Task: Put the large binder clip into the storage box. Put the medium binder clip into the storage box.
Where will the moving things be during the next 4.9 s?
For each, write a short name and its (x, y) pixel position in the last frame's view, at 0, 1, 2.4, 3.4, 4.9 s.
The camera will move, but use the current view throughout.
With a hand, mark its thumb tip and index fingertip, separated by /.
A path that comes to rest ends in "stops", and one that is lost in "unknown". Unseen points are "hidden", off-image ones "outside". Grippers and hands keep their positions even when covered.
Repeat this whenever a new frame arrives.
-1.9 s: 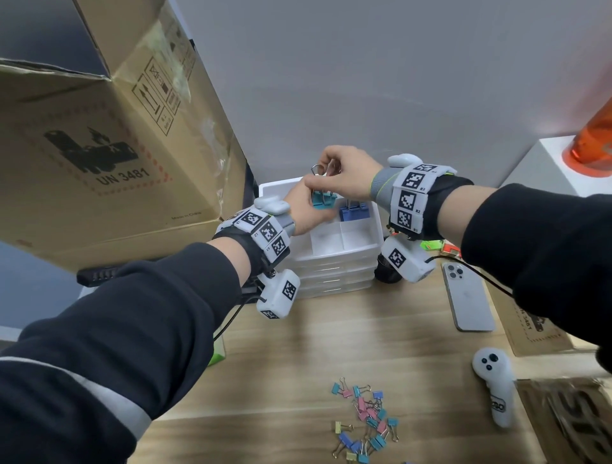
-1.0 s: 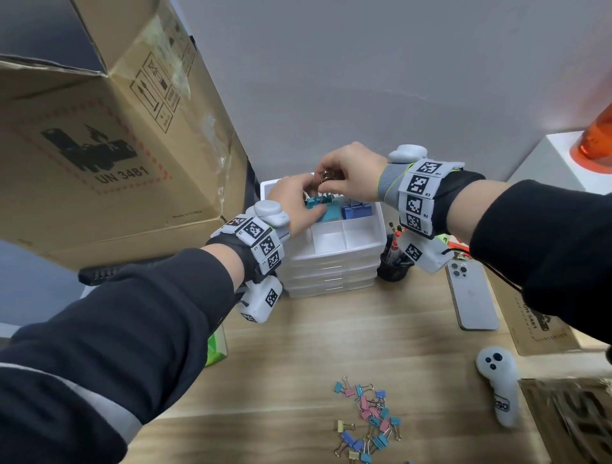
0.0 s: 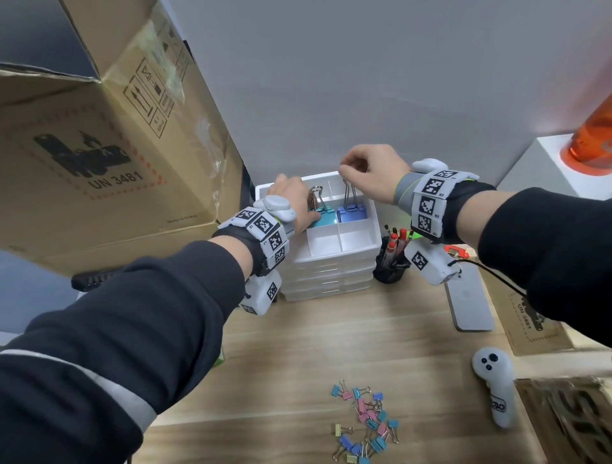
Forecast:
left hand: (321, 209)/(303, 204) (289, 255)/(280, 262) (351, 447)/(348, 435) (339, 445)/(341, 433) (352, 437)/(354, 430)
right hand: (343, 167)/(341, 170) (392, 235)/(383, 234) (394, 442)/(398, 439) (378, 397)/(386, 400) (409, 388)/(405, 400)

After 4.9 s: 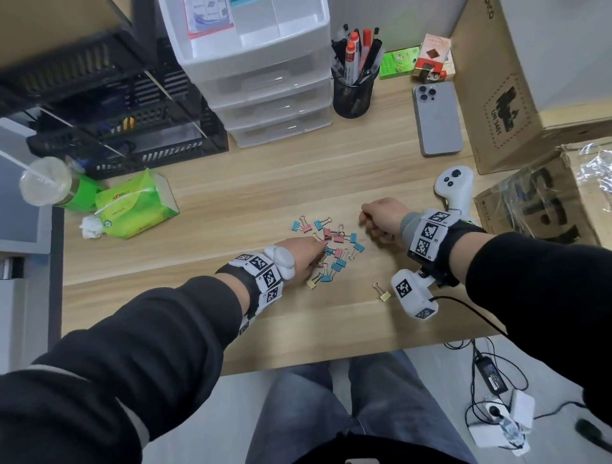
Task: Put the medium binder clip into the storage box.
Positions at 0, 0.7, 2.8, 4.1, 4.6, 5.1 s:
bunch of small blue binder clips: hidden (323, 216) (250, 34) (258, 34) stops
left hand: (311, 260)/(314, 256) (321, 208)/(329, 203) (199, 86)/(195, 66) (326, 279)/(321, 276) (326, 269)/(325, 261) (322, 257)/(323, 252)
right hand: (367, 212)/(361, 221) (319, 202)/(309, 217) outside (372, 244)/(370, 241) (353, 240)/(354, 227) (364, 235)/(367, 237)

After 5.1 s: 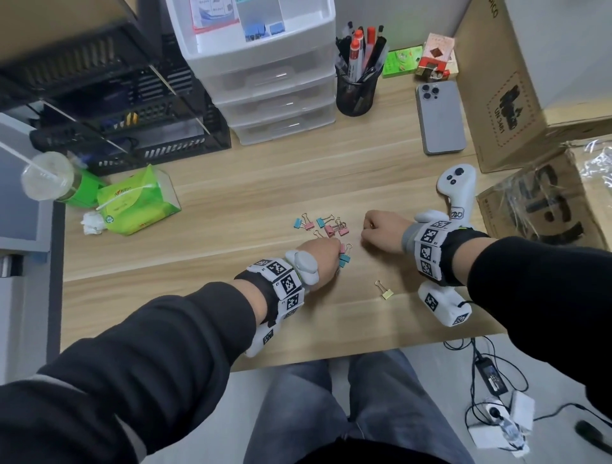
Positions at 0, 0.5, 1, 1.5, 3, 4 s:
bunch of small teal binder clips: (344, 257) (346, 257) (347, 252) (370, 229) (324, 222) (316, 190)
left hand: (325, 254)/(326, 250) (348, 262)/(333, 254) (301, 247)/(298, 246) (337, 246)/(326, 231) (298, 228)/(288, 218) (314, 191)/(311, 177)
right hand: (367, 233)/(370, 235) (356, 254)/(353, 251) (347, 259)/(346, 253) (370, 225)/(365, 231) (322, 228)/(321, 217) (304, 186)/(297, 193)

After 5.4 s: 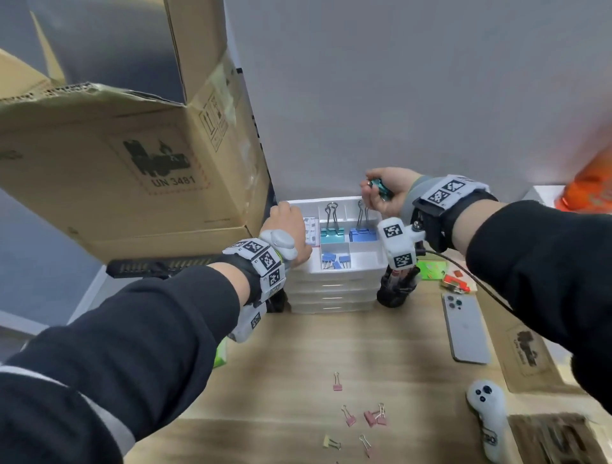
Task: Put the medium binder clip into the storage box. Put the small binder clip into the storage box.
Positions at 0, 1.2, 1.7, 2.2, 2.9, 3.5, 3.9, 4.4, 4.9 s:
bunch of small pink binder clips: (371, 417) (371, 417) (371, 417) (371, 417) (371, 417) (371, 417) (371, 419) (379, 425) (377, 430)
left hand: (307, 240)/(295, 217) (293, 240)/(292, 233) (292, 240)/(292, 230) (292, 242)/(291, 231) (297, 257)/(292, 237) (316, 348)/(310, 336) (328, 419)/(332, 408) (338, 430)/(351, 415) (351, 409)/(350, 403)
right hand: (363, 176)/(364, 186) (319, 220)/(331, 214) unknown

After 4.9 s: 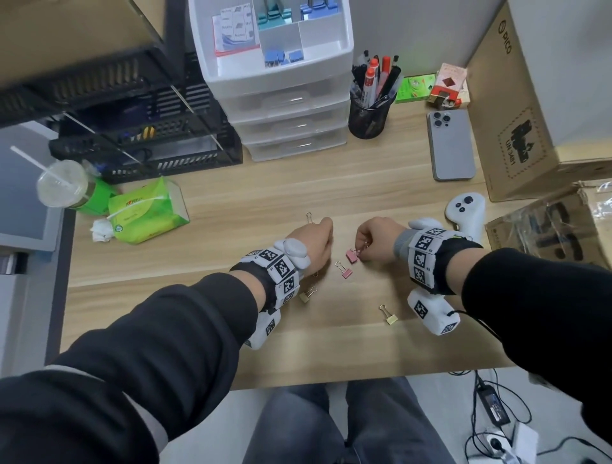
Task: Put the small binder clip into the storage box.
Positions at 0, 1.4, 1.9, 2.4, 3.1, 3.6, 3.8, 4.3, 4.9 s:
left hand: (324, 242)/(324, 237) (304, 217)/(299, 217) (310, 214)/(302, 225) (334, 205)/(322, 207) (264, 31)/(258, 15) outside (233, 2)/outside (239, 11)/outside (232, 15)/outside
right hand: (364, 254)/(360, 252) (337, 283)/(361, 270) (336, 247)/(337, 253) (319, 206)/(308, 211) (315, 48)/(314, 45) outside outside outside outside

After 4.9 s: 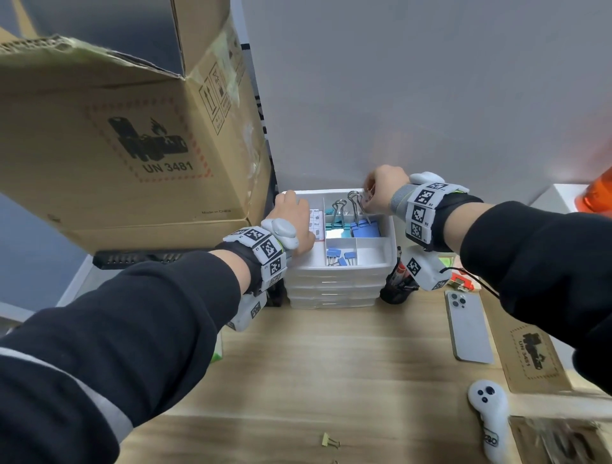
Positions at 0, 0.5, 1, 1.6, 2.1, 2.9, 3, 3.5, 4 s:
small yellow binder clip: outside outside outside hidden hidden hidden hidden hidden (397, 238)
small yellow binder clip: (328, 440) (328, 440) (328, 440) (328, 440) (331, 441) (305, 420) (319, 410) (356, 328) (396, 238)
small yellow binder clip: outside outside outside outside outside hidden hidden hidden (396, 238)
left hand: (309, 226)/(301, 210) (304, 242)/(298, 223) (312, 311)/(310, 300) (317, 430)/(321, 418) (322, 442)/(331, 434) (304, 428)/(306, 410) (317, 419)/(320, 395) (371, 362)/(368, 328) (345, 256)/(339, 241)
right hand: (367, 199)/(365, 196) (387, 199)/(377, 195) (404, 281)/(392, 280) outside outside (322, 439)/(327, 441) (336, 420)/(336, 425) (356, 334)/(362, 345) (387, 230)/(390, 233)

